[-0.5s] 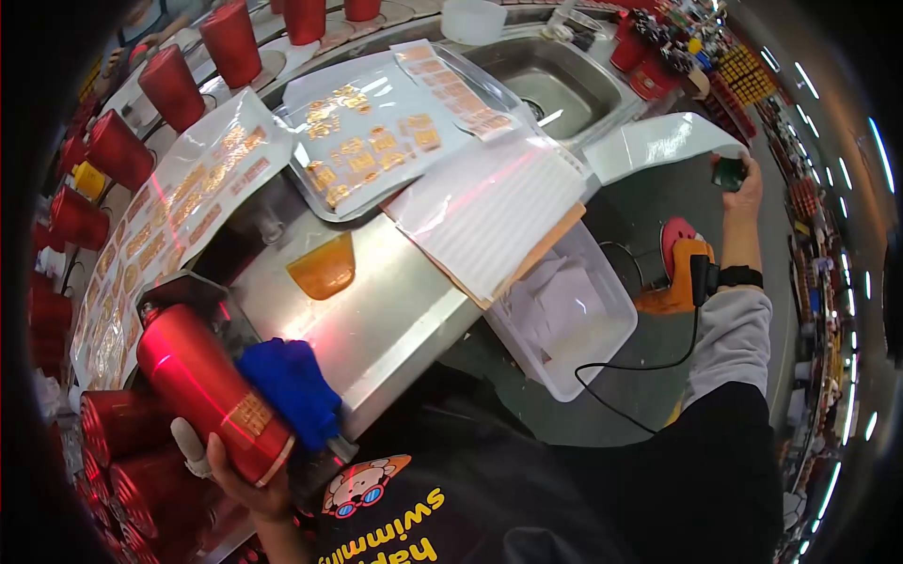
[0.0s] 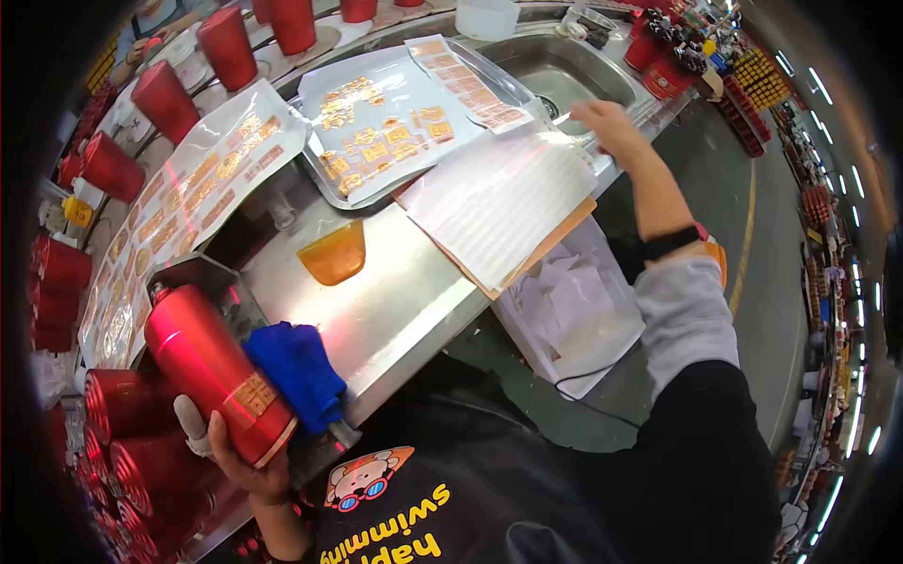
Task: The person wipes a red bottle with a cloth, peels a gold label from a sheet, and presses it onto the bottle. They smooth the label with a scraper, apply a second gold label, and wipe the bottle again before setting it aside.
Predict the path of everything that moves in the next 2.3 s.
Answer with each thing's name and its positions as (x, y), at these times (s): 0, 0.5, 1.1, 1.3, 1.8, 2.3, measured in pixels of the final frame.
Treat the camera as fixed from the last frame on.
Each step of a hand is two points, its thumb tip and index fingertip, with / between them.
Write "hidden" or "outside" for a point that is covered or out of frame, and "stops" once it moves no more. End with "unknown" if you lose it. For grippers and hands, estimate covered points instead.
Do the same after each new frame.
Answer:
red bottle: (219, 371) (220, 370) (211, 372) (213, 370) (201, 392) (201, 387)
left hand: (273, 436)/(213, 415) (291, 428)/(219, 416) (297, 446)/(210, 398) (291, 427)/(182, 393) (284, 439)/(168, 404) (224, 415)/(153, 368)
right hand: (573, 107)/(570, 120) (526, 117)/(537, 117) (396, 84)/(403, 78) (342, 79)/(350, 72) (174, 359)/(166, 351) (173, 354)/(166, 341)

